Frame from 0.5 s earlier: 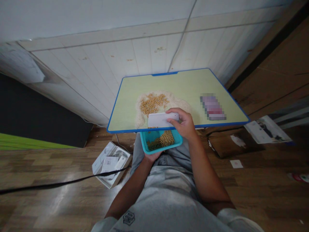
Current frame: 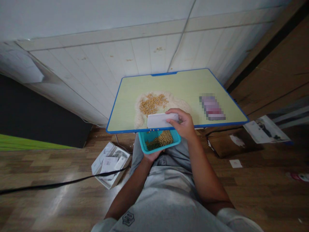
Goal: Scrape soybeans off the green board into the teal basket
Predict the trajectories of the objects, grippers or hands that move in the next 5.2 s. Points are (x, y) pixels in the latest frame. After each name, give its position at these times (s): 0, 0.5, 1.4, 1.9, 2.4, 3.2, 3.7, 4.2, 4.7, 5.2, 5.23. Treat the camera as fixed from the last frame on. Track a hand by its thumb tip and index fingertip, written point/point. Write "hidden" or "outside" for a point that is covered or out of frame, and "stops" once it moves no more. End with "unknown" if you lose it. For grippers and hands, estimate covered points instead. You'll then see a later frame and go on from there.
white plastic scraper: (163, 121) (160, 120) (170, 114) (178, 110) (182, 109) (186, 103) (187, 106) (186, 106) (185, 108) (180, 111) (179, 111)
right hand: (166, 120)/(164, 115) (164, 119)/(160, 114) (173, 116)/(175, 108) (179, 113)/(185, 105) (184, 112)/(188, 104) (186, 110)/(199, 97) (188, 113)/(194, 97) (188, 114)/(192, 98) (188, 114)/(190, 99) (184, 116)/(185, 102) (183, 116)/(184, 102)

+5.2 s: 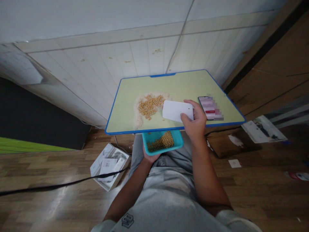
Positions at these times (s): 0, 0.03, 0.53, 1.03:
white plastic scraper: (178, 111) (177, 111) (174, 118) (170, 116)
right hand: (182, 116)/(183, 102) (181, 116)/(182, 103) (179, 120)/(178, 107) (174, 118)/(177, 108)

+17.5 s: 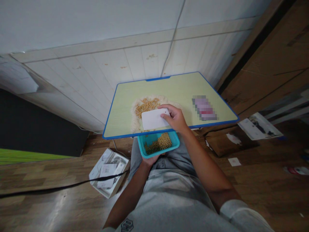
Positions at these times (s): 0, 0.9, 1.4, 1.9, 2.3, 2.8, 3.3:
white plastic scraper: (156, 119) (153, 120) (152, 121) (148, 119) (156, 115) (152, 118) (153, 120)
right hand: (159, 116)/(156, 110) (157, 116)/(153, 109) (155, 117)/(152, 110) (151, 117)/(148, 110) (159, 112)/(157, 106) (155, 115)/(152, 109) (156, 117)/(153, 111)

